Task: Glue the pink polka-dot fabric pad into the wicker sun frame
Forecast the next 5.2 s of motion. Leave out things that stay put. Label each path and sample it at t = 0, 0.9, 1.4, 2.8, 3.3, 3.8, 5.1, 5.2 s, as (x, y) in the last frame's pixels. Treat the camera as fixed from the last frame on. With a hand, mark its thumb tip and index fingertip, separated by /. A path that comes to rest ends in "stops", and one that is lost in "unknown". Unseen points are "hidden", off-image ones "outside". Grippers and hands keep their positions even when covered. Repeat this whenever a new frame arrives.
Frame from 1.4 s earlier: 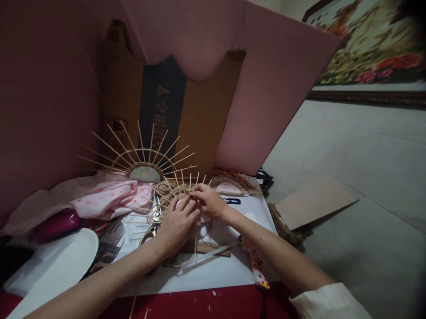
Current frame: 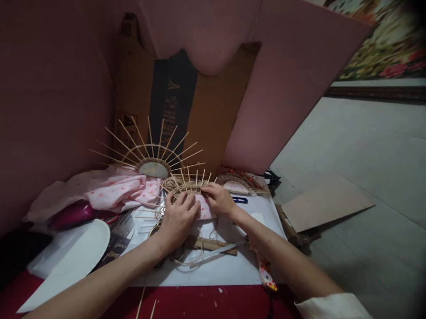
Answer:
wicker sun frame with pink polka-dot pad: (193, 200) (195, 201) (193, 200) (186, 213) (187, 212) (188, 212) (195, 205) (195, 205)
black smartphone: (25, 248) (25, 248) (25, 248) (25, 248) (13, 260) outside (24, 261) (24, 261)
right hand: (208, 194)/(198, 191) (216, 195)/(206, 191) (203, 192)/(195, 188) (208, 233)/(199, 229) (209, 230)/(200, 226) (209, 231)/(200, 227) (215, 209)/(212, 216) (215, 211)/(214, 222)

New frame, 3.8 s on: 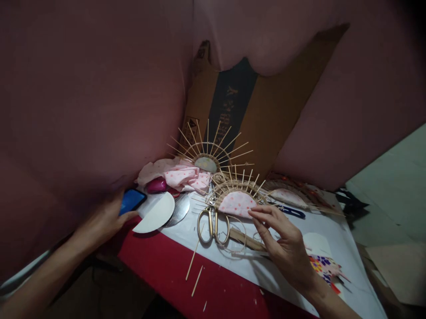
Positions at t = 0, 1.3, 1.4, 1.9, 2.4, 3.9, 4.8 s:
wicker sun frame with pink polka-dot pad: (237, 198) (243, 196) (243, 196) (245, 196) (246, 191) (252, 182) (256, 190)
left hand: (135, 203)/(132, 185) (214, 169)/(211, 166) (214, 171)/(210, 170) (236, 208)/(241, 202) (231, 204)/(238, 201) (233, 200)/(238, 190) (234, 198)/(237, 202)
right hand: (256, 222)/(248, 215) (264, 204)/(260, 211) (264, 207)/(261, 218) (265, 218)/(267, 218) (261, 206)/(265, 207) (266, 202)/(270, 193) (263, 203)/(259, 202)

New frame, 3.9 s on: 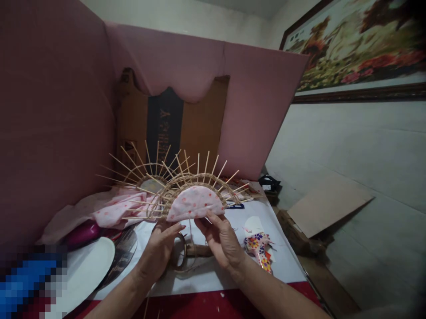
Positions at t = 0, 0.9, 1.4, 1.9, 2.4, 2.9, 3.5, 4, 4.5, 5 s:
wicker sun frame with pink polka-dot pad: (194, 197) (200, 202) (203, 201) (198, 206) (204, 200) (202, 202) (200, 204) (196, 207) (195, 208) (195, 212)
left hand: (180, 221)/(183, 209) (181, 218)/(187, 220) (163, 212)/(159, 203) (160, 210)/(159, 211) (162, 212)/(159, 210) (162, 212)/(157, 208) (162, 211)/(159, 215) (180, 191)/(178, 187) (181, 184)/(178, 189) (189, 185)/(184, 191)
right hand: (208, 211)/(211, 202) (206, 213)/(205, 213) (209, 213)/(210, 212) (202, 220)/(204, 217) (211, 211)/(212, 211) (208, 213)/(209, 214) (207, 216)/(207, 214) (200, 219)/(200, 219) (200, 218)/(199, 219) (197, 221)/(195, 219)

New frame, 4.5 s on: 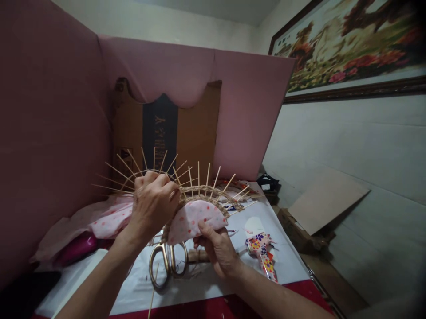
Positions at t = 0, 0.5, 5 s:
wicker sun frame with pink polka-dot pad: (194, 213) (194, 217) (183, 232)
left hand: (179, 189)/(176, 195) (187, 190)/(182, 196) (223, 223)/(226, 212)
right hand: (200, 223)/(199, 224) (197, 226)/(195, 224) (195, 216)/(178, 205)

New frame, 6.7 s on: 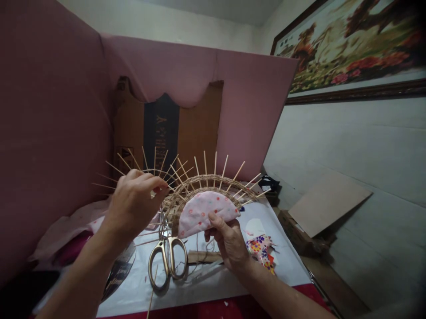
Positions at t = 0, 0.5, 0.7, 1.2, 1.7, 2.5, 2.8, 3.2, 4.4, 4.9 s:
wicker sun frame with pink polka-dot pad: (206, 206) (203, 210) (202, 210) (197, 216) (195, 219) (205, 210) (202, 213) (202, 212) (200, 211) (193, 224)
left hand: (165, 187)/(167, 192) (174, 190)/(172, 193) (173, 190)/(171, 193) (184, 191)/(177, 191) (184, 190)/(176, 193) (159, 175)/(155, 178) (163, 176)/(160, 175) (170, 187)/(171, 186) (176, 198)/(174, 201) (182, 202)/(183, 200)
right hand: (210, 214)/(210, 220) (208, 216)/(206, 222) (207, 216)/(205, 223) (201, 223)/(198, 229) (200, 226)/(196, 230) (210, 215)/(210, 219) (207, 218)/(209, 223) (207, 218)/(208, 222) (208, 217)/(207, 223) (198, 226)/(198, 232)

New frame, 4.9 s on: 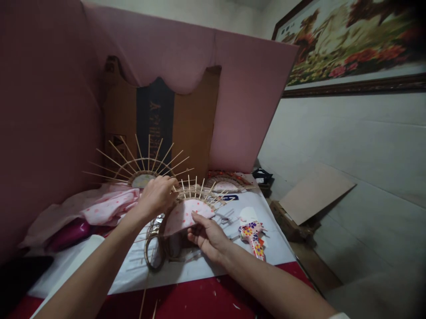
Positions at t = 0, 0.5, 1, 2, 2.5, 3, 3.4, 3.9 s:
wicker sun frame with pink polka-dot pad: (187, 211) (183, 212) (183, 212) (182, 202) (185, 202) (185, 205) (182, 206) (182, 203)
gold-handled scissors: (159, 241) (159, 241) (159, 241) (159, 241) (165, 237) (116, 245) (118, 249) (118, 249)
left hand: (176, 190)/(178, 188) (167, 201)/(169, 198) (157, 196)/(157, 186) (166, 192)/(167, 183) (169, 238)/(177, 235) (152, 227)/(150, 236) (177, 194)/(174, 183) (181, 190)/(184, 181)
right hand: (193, 213)/(192, 218) (198, 214)/(198, 221) (208, 199)/(202, 198) (213, 196)/(211, 200) (219, 198)/(216, 203) (218, 200)/(216, 206) (211, 200)/(210, 206) (208, 199)/(208, 201)

